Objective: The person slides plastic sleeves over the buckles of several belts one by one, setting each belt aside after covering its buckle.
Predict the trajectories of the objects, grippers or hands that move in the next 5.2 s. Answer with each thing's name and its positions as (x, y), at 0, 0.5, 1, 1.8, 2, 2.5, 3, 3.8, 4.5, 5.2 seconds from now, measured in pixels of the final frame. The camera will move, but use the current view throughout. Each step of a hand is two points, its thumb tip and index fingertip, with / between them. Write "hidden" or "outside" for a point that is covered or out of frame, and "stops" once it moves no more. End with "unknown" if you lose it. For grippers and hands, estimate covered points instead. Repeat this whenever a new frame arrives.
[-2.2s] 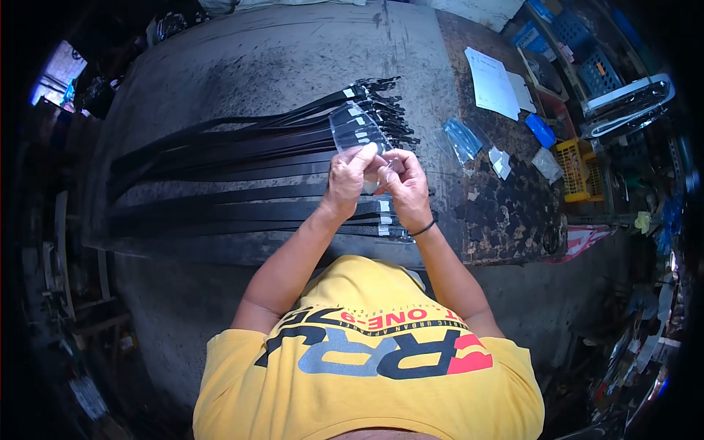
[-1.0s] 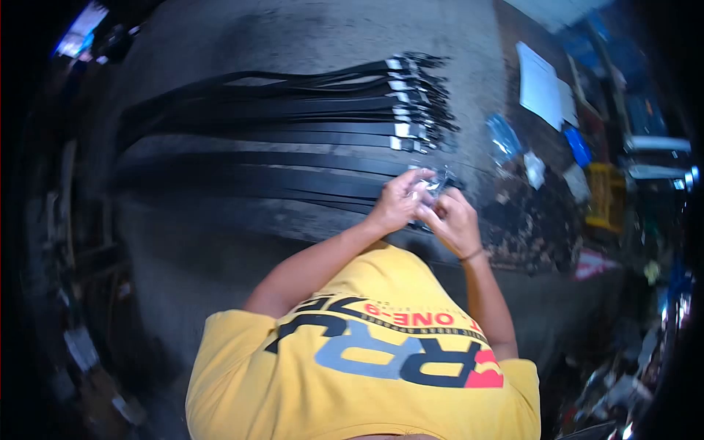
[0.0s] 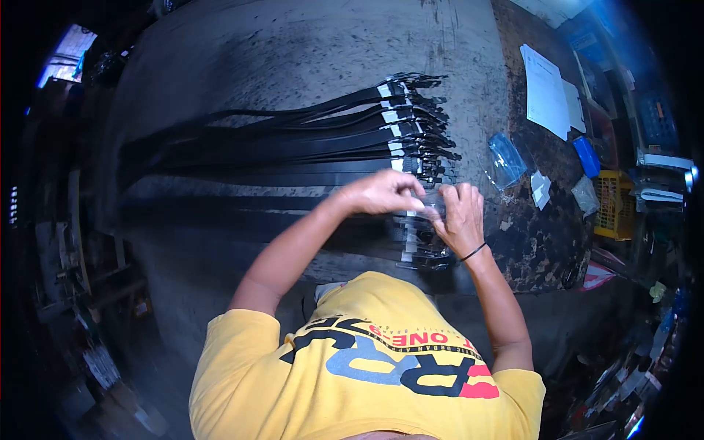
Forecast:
clear plastic sleeve: (433, 205) (482, 191) (524, 158) (553, 207) (523, 207) (494, 223) (475, 221) (460, 228) (462, 220) (462, 228)
black belt with metal buckle: (264, 113) (280, 114) (254, 129) (235, 169) (234, 170) (237, 177) (236, 183) (233, 190) (232, 185) (235, 190)
left hand: (419, 208)/(419, 200) (407, 99)/(395, 79) (427, 112)/(421, 105) (428, 219)/(429, 195) (403, 222)/(407, 195) (425, 245)/(427, 215) (433, 257)/(442, 202) (444, 259)/(459, 209) (449, 231)/(443, 208) (455, 253)/(468, 218)
right hand: (430, 210)/(442, 190) (469, 193)/(485, 178) (508, 159)/(519, 155) (541, 206)/(555, 194) (513, 210)/(545, 204) (494, 232)/(522, 213) (481, 236)/(502, 214) (464, 243)/(486, 217) (468, 237)/(487, 212) (471, 244)/(488, 219)

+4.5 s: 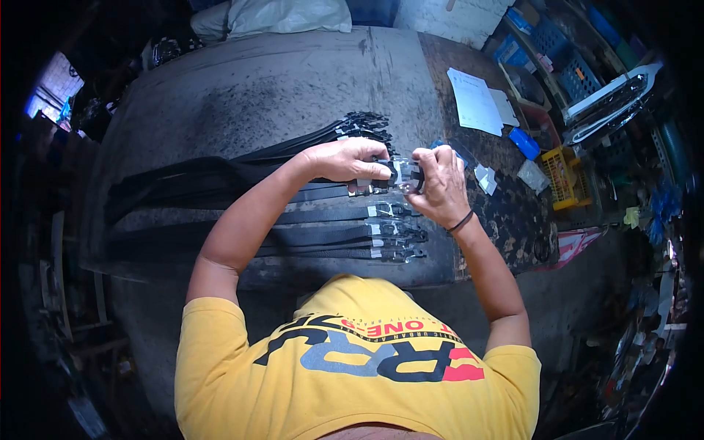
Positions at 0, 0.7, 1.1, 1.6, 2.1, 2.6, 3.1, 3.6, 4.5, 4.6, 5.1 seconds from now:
clear plastic sleeve: (403, 176) (403, 180) (403, 179) (405, 181) (400, 178) (412, 178) (522, 174) (436, 202) (386, 220) stops
black belt with metal buckle: (229, 165) (233, 165) (236, 165) (262, 169) (293, 184) (257, 179) (221, 180) (234, 200) (292, 205) stops
clear plastic sleeve: hidden hidden hidden hidden hidden hidden hidden hidden (444, 164) (446, 161) (456, 146)
left hand: (390, 174)/(384, 168) (396, 184)/(405, 169) (385, 182)/(391, 170) (389, 184)/(387, 173) (393, 188)/(392, 180) (404, 187)/(405, 177) (187, 185)/(186, 170) (95, 231)/(96, 216) (193, 248)/(184, 234) (215, 251)/(205, 237) (383, 206)/(374, 197)
right hand: (412, 188)/(415, 155) (415, 193)/(417, 160) (418, 189)/(419, 159) (398, 178)/(398, 166) (393, 185)/(373, 149) (410, 179)/(398, 157) (508, 171)/(506, 148) (418, 205)/(411, 182) (447, 190)/(450, 184) (447, 181)/(453, 172) (452, 160)/(450, 163)

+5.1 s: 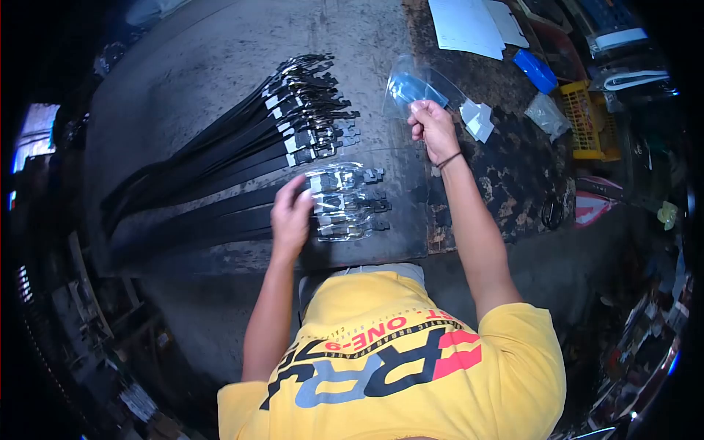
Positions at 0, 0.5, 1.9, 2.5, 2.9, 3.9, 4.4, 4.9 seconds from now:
clear plastic sleeve: (416, 86) (387, 119) (295, 208) (297, 200) (287, 238) (301, 177) (362, 131) (358, 89)
black belt with metal buckle: hidden hidden hidden hidden hidden (173, 146) (189, 139) (130, 185)
left hand: (308, 191)/(302, 176) (358, 171)/(363, 159) (264, 217)/(272, 212) (264, 217)/(269, 210) (287, 241)/(288, 239) (307, 177)/(307, 187) (295, 96)/(284, 78) (277, 152)/(266, 116)
right hand: (412, 106)/(411, 111) (380, 158)/(379, 154) (349, 156)/(295, 157) (294, 210)/(294, 195) (302, 253)/(277, 204) (319, 187)/(306, 156) (345, 138)/(365, 117) (325, 93)/(345, 75)

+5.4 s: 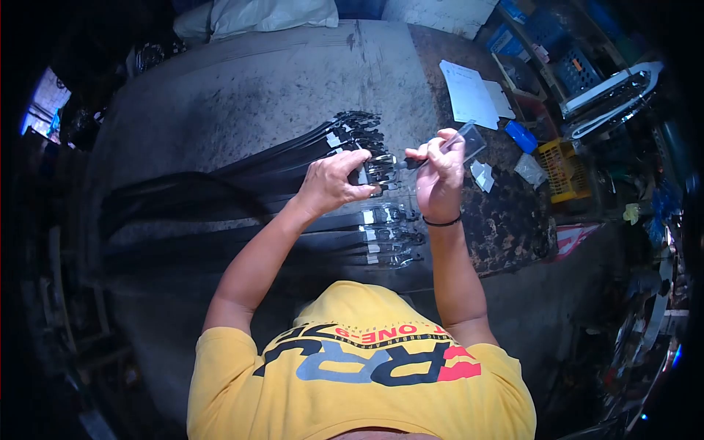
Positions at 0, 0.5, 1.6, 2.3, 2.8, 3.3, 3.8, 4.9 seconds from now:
clear plastic sleeve: (464, 144) (434, 182) (371, 195) (375, 193) (385, 198) (407, 202) (397, 207) (391, 203)
black belt with metal buckle: (215, 181) (214, 188) (211, 197) (212, 197) (210, 199) (211, 196) (218, 196) (220, 203)
left hand: (373, 190)/(365, 156) (340, 192)/(330, 158) (353, 183)/(351, 167) (379, 193)/(358, 163) (375, 197)/(351, 160) (336, 210)/(330, 172) (349, 215)/(346, 184) (372, 214)/(390, 172)
right hand: (431, 148)/(444, 131) (434, 189)/(445, 162) (382, 204)/(381, 168) (374, 206)/(374, 175) (388, 210)/(390, 190) (418, 214)/(421, 196) (421, 218)/(417, 194) (398, 215)/(396, 183)

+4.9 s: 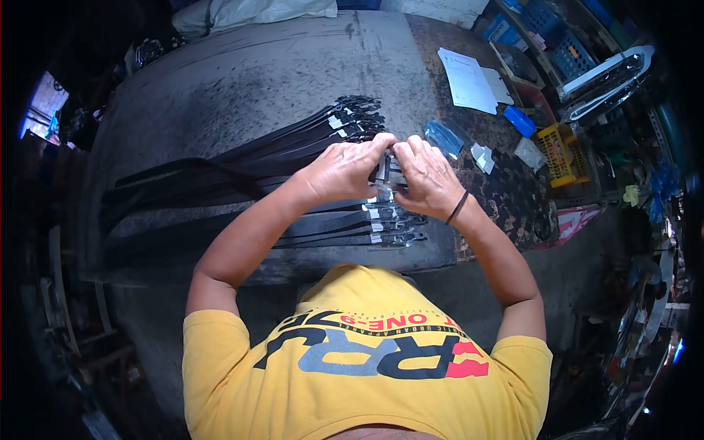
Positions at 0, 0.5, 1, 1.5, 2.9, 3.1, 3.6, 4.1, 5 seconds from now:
clear plastic sleeve: (394, 173) (385, 173) (382, 169) (381, 170) (452, 169) (502, 167) (434, 194) (387, 200) (384, 205)
black belt with metal buckle: (225, 172) (222, 170) (224, 170) (234, 175) (232, 182) (237, 164) (245, 214) (251, 227) (232, 222)
clear plastic sleeve: hidden hidden hidden hidden hidden hidden hidden (423, 136) (453, 136)
left hand: (376, 184)/(392, 143) (361, 169)/(354, 167) (367, 175)/(375, 153) (365, 181)/(375, 156) (278, 180)/(284, 165) (177, 188)/(178, 174) (89, 239)/(87, 221) (152, 263)/(140, 245) (279, 241)/(274, 230)
right hand: (402, 185)/(399, 153) (402, 186)/(398, 157) (402, 182)/(395, 157) (386, 174)/(354, 139) (446, 163)/(434, 148) (493, 166)/(486, 144) (424, 200)/(415, 178) (376, 230)/(381, 187) (452, 155)/(461, 149)

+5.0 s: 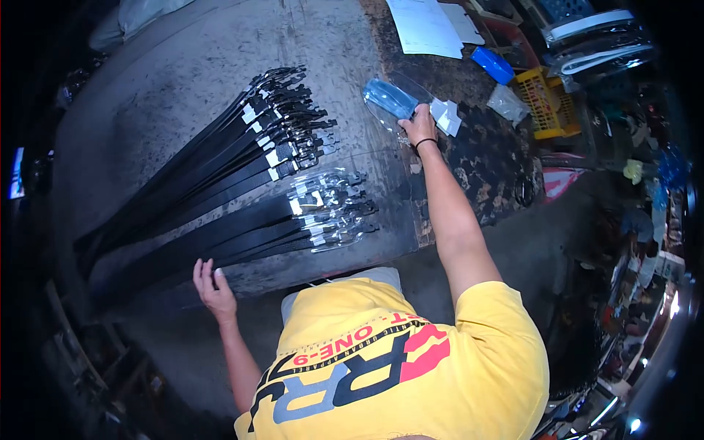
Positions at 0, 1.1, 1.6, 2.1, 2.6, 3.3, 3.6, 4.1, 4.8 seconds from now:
clear plastic sleeve: (403, 97) (282, 179) (288, 247) (284, 253) (289, 262) (282, 242) (268, 265) (250, 232) (243, 231)
left hand: (216, 272)/(209, 261) (268, 212)/(275, 206) (263, 231)/(266, 226) (258, 242)/(268, 229) (259, 247)/(266, 241) (264, 237)/(269, 228) (273, 247)/(274, 241) (265, 227)/(266, 225) (270, 220)/(276, 217)
right hand: (405, 118)/(416, 109) (286, 214)/(291, 203) (324, 229)/(310, 211) (336, 213)/(311, 226) (328, 210)/(310, 226) (298, 216)/(293, 215) (299, 271)/(260, 222) (290, 226)/(250, 207) (265, 241)/(259, 198)

